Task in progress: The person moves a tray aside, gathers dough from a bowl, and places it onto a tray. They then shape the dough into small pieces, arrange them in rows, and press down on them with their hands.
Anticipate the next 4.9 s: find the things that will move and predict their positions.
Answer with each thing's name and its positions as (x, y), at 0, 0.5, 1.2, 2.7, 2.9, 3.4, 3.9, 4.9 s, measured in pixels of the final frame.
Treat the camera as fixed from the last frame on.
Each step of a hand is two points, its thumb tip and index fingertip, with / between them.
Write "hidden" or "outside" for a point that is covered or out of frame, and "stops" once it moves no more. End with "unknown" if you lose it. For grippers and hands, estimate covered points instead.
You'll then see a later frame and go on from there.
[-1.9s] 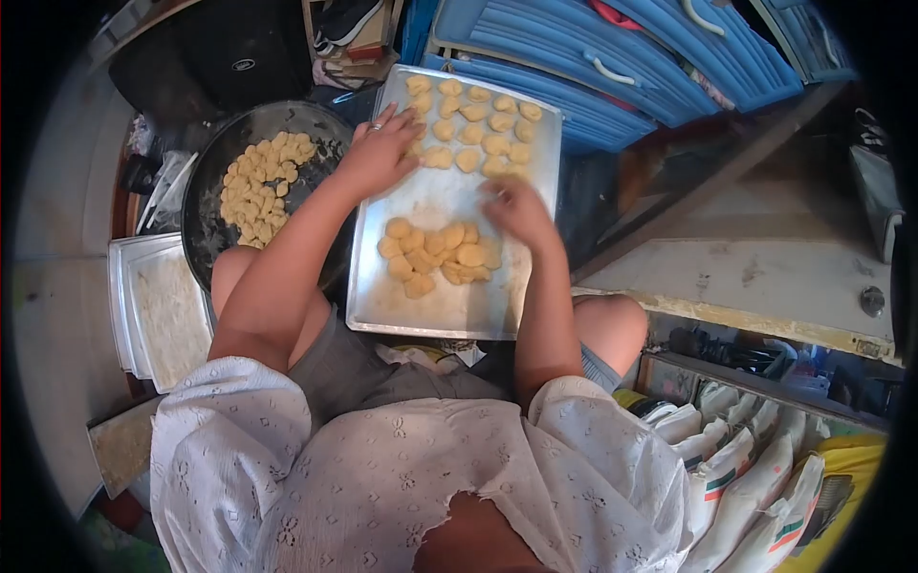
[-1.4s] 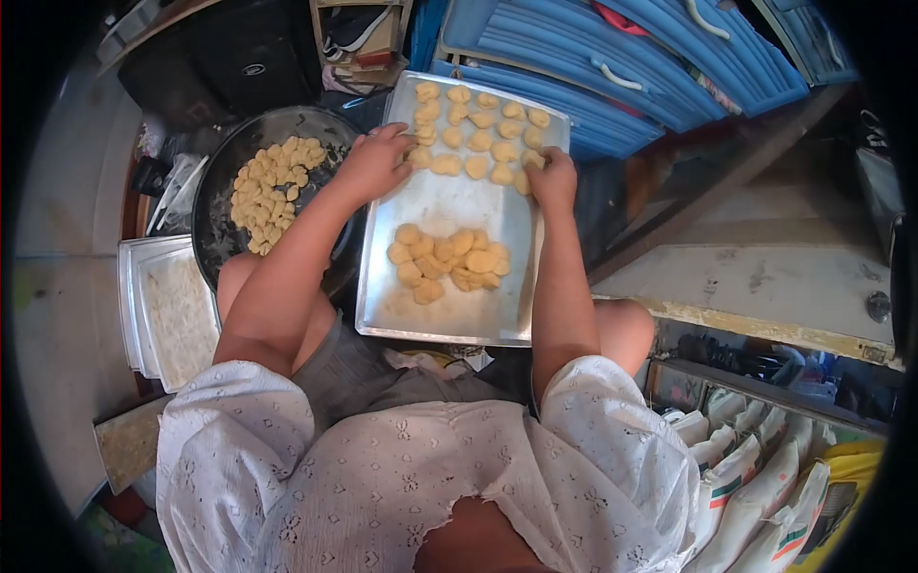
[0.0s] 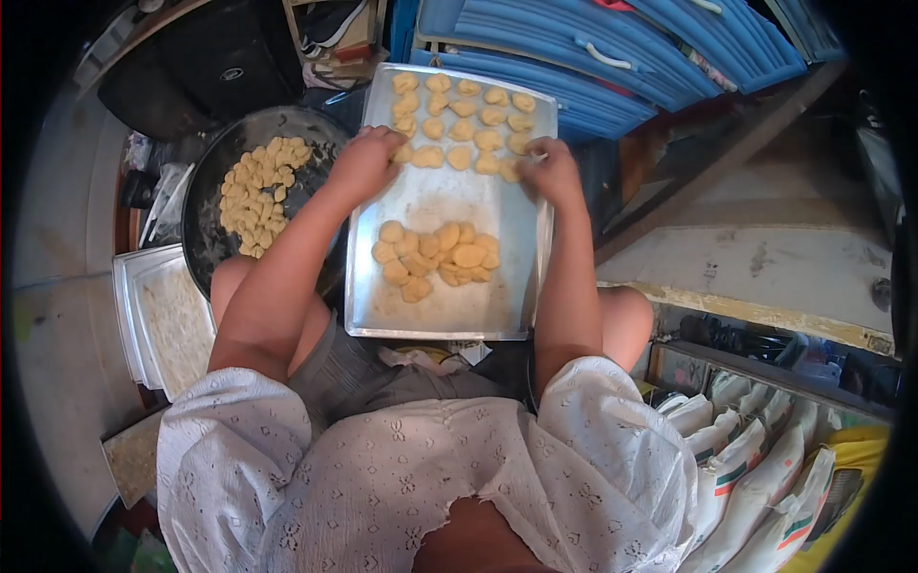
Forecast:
left hand: (393, 166)/(403, 140) (405, 170)/(408, 144) (422, 173)/(428, 152) (404, 137)/(405, 125) (403, 142)/(405, 128) (395, 154)/(399, 141) (405, 163)/(406, 144) (390, 183)/(398, 168)
right hand: (518, 165)/(528, 146) (499, 163)/(500, 143) (469, 143)/(462, 123) (446, 112)/(445, 99) (444, 108)/(437, 98) (438, 148)/(434, 136) (460, 214)/(466, 194) (444, 193)/(454, 171)

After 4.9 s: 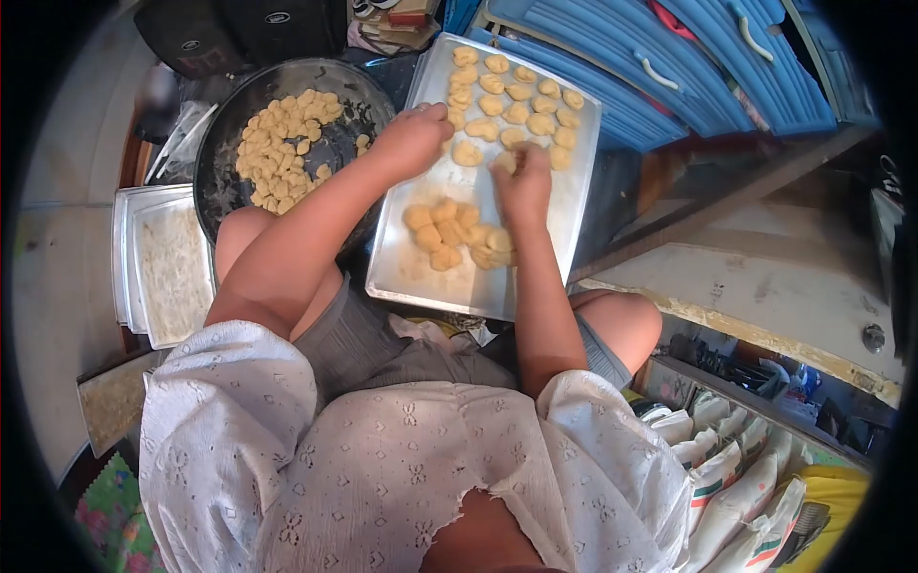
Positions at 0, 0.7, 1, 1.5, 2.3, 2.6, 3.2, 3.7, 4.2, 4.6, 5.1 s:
round dough piece: hidden hidden hidden hidden (445, 195) (434, 170) hidden hidden (436, 169) stops
round dough piece: hidden hidden hidden hidden (505, 212) (453, 179) (466, 180) stops
round dough piece: hidden hidden hidden hidden hidden hidden hidden (520, 240) (538, 238) (555, 211) (551, 208)
round dough piece: hidden hidden hidden hidden hidden hidden hidden hidden hidden (420, 218) (424, 195)
round dough piece: hidden hidden hidden hidden hidden hidden (429, 239) (429, 239) (429, 239) (429, 239) (446, 223)
left hand: (438, 149)/(448, 136) (483, 181)/(501, 165) (486, 184)/(510, 168) (494, 190)/(521, 173) (433, 201)/(445, 189) (424, 174)/(425, 160) (440, 180)/(442, 162) (471, 184)/(480, 170) (484, 190)/(493, 186) (458, 193)/(471, 182) (417, 211)/(424, 192)
right hand: (489, 169)/(502, 150) (530, 179)/(536, 169) (525, 218)/(527, 203) (551, 195)/(557, 182) (504, 220)/(506, 211) (459, 188)/(464, 173) (501, 191)/(504, 175) (519, 207)/(524, 195) (534, 239)/(538, 227) (544, 213)/(552, 206) (460, 230)/(458, 218)

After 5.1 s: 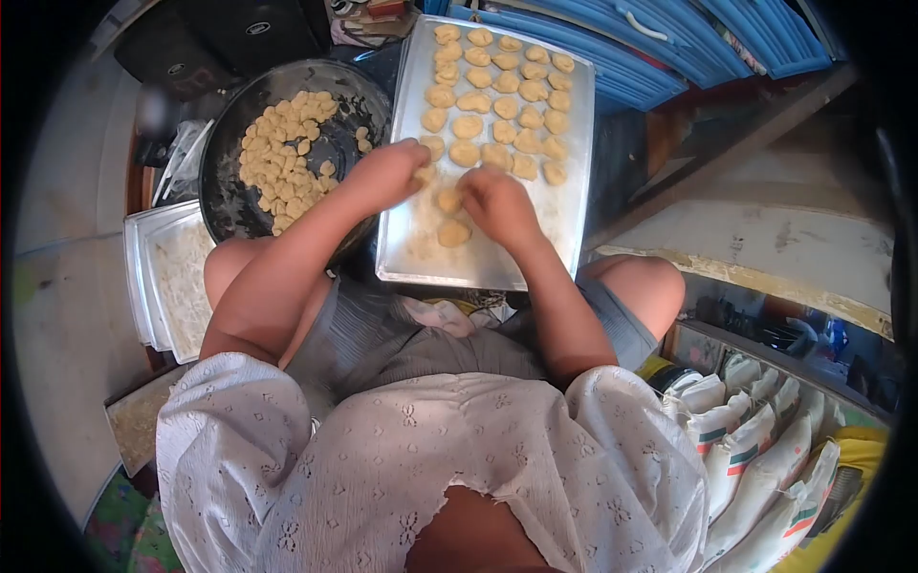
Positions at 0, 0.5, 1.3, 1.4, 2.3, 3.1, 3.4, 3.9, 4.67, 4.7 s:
round dough piece: (449, 199) (461, 186) hidden hidden hidden hidden hidden (463, 182) stops
round dough piece: hidden hidden (499, 225) (520, 207) hidden hidden hidden (523, 194) stops
left hand: (419, 191)/(423, 170) (416, 183)/(420, 162) (463, 186)/(475, 172) (474, 194)/(489, 179) (510, 213)/(530, 194) (506, 185)/(507, 132) (501, 171)/(494, 119) (494, 135)/(481, 85) (477, 112)/(458, 68) (478, 110)/(459, 67)
right hand: (463, 203)/(460, 192) (463, 202)/(469, 183) (507, 234)/(509, 210) (517, 223)/(525, 197) (556, 206)/(556, 196) (518, 163)/(537, 130) (497, 137)/(520, 109) (502, 109)/(519, 79) (471, 61)/(494, 33) (471, 59)/(495, 31)

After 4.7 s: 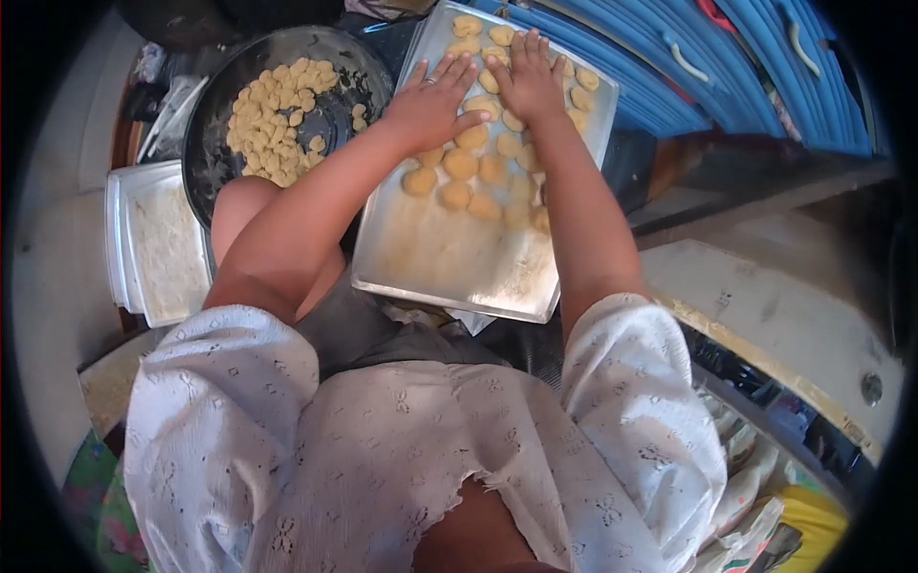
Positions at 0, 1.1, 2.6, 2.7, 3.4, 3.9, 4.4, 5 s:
left hand: (485, 119)/(473, 65) (474, 113)/(455, 54) (526, 197)/(525, 138) unknown
right hand: (489, 58)/(522, 30) (453, 40)/(481, 10) (534, 155)/(565, 134) (534, 155)/(565, 134) (510, 167)/(551, 134) (573, 318)/(592, 310) (559, 271)/(572, 230) (303, 183)/(312, 172)

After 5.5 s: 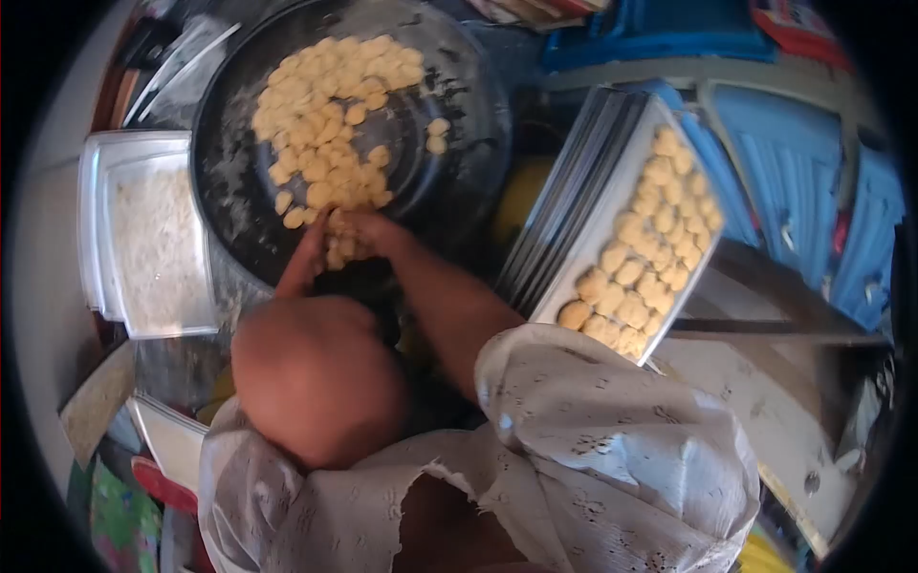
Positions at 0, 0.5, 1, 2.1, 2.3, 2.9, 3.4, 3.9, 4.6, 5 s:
handful of dough pieces: (340, 241) (354, 249) (294, 207) (362, 311) (406, 259) (339, 267) (464, 359) (512, 411) (520, 385) (538, 435)
round dough piece: hidden hidden hidden hidden hidden hidden (631, 377) (570, 389) (575, 379) (575, 379)
left hand: (326, 207)/(344, 209) (336, 209)/(356, 211) (277, 143)/(316, 141) (315, 254)/(306, 198) (216, 202)/(215, 156) (287, 173)/(363, 158) (467, 290)/(483, 276) (549, 375)/(544, 362) (549, 365)/(550, 352) (575, 417)/(577, 390)
right hand: (339, 214)/(348, 212) (333, 238)/(350, 213) (282, 179)/(298, 139) (346, 271)/(320, 223) (438, 234)/(442, 176) (348, 292)/(348, 221) (609, 353)/(621, 315) (558, 375)/(567, 358) (569, 366)/(578, 356) (585, 407)/(593, 387)

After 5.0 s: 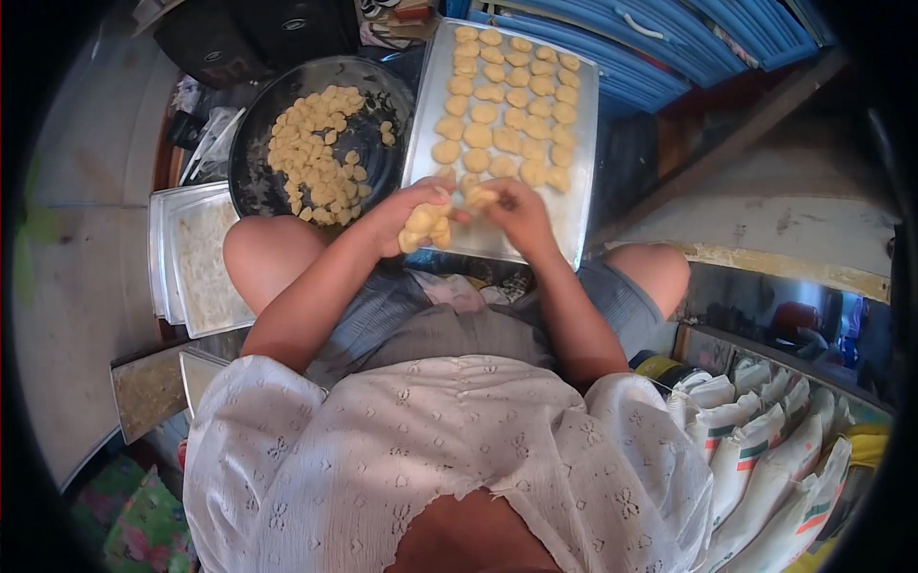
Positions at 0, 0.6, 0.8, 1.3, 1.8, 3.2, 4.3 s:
handful of dough pieces: (425, 225) (450, 215) (459, 224) (461, 221) (462, 235) (407, 234) (429, 236)
round dough piece: (482, 198) (492, 195) (495, 194) (503, 192) stops
round dough piece: hidden hidden (473, 206) (528, 202) stops
left hand: (441, 192)/(455, 188) (455, 177)/(466, 185) (463, 184)/(472, 194) (463, 188)/(472, 189) (475, 198)/(485, 203) (419, 206)/(426, 173) (445, 192)/(451, 200)
right hand: (480, 208)/(479, 190) (477, 216)/(483, 196) (473, 216)/(473, 199) (522, 207)/(528, 196) (546, 204)/(551, 196) (454, 218)/(455, 200) (477, 218)/(476, 203)

